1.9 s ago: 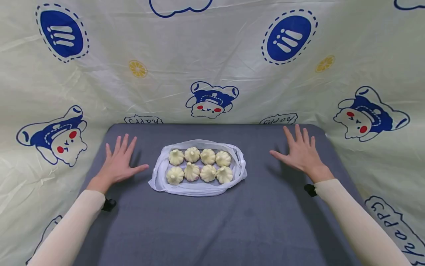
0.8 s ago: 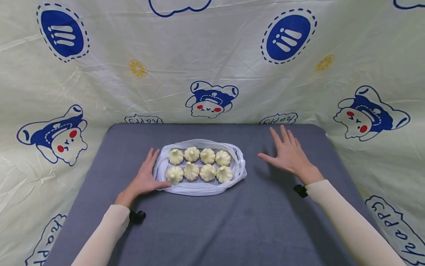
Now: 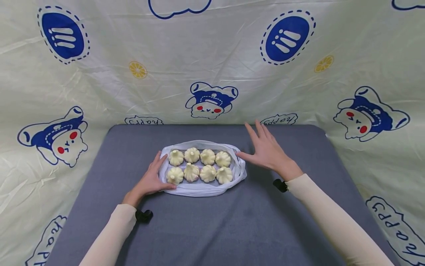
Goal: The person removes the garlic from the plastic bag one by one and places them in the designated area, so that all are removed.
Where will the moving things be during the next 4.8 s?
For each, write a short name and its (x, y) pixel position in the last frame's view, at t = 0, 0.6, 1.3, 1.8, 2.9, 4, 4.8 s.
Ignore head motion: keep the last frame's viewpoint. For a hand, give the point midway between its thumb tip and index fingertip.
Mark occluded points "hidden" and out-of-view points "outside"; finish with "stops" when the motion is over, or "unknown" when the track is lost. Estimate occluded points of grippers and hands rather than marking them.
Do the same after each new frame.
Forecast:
right hand: (248, 138) (221, 141) (200, 145) (191, 146) (182, 152) (185, 157) (186, 156)

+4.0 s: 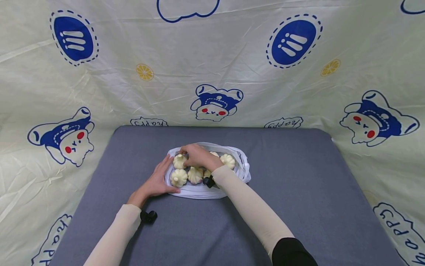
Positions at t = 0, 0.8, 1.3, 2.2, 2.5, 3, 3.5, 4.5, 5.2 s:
white garlic bulb: (180, 161) (181, 161) (181, 155) (213, 144) (233, 144) (253, 150) (257, 158) stops
right hand: (189, 158) (191, 158) (192, 153) (225, 144) (245, 145) (264, 151) (268, 159) stops

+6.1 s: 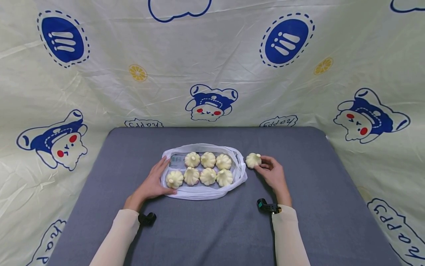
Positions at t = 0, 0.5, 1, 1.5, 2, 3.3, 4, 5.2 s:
right hand: (264, 161) (263, 159) (263, 159) (266, 155) (263, 149) (207, 166) (188, 170) (185, 176)

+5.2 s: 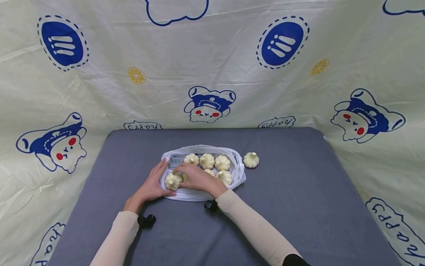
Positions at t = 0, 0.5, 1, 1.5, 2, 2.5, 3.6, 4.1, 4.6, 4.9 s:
white garlic bulb: (173, 181) (174, 181) (176, 168) (206, 154) (240, 147) (266, 149) (269, 158) stops
right hand: (184, 178) (184, 179) (188, 168) (219, 155) (252, 150) (276, 152) (279, 160) stops

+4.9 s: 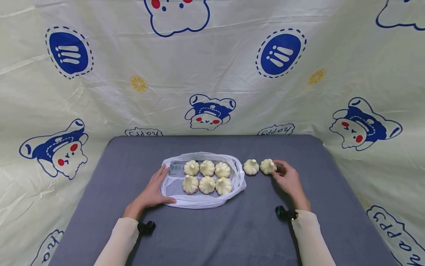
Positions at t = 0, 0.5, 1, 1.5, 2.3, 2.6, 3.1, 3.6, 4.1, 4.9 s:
right hand: (279, 165) (276, 165) (275, 164) (276, 164) (262, 151) (242, 155) (213, 165) (200, 173) (196, 177) (192, 183)

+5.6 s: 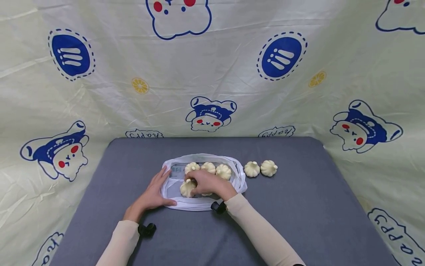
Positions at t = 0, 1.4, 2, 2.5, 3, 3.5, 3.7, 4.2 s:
white garlic bulb: (188, 188) (187, 187) (190, 180) (196, 176) (211, 170) (229, 167) (238, 164) (264, 158)
right hand: (195, 187) (195, 184) (199, 179) (206, 176) (221, 171) (239, 168) (248, 166) (274, 161)

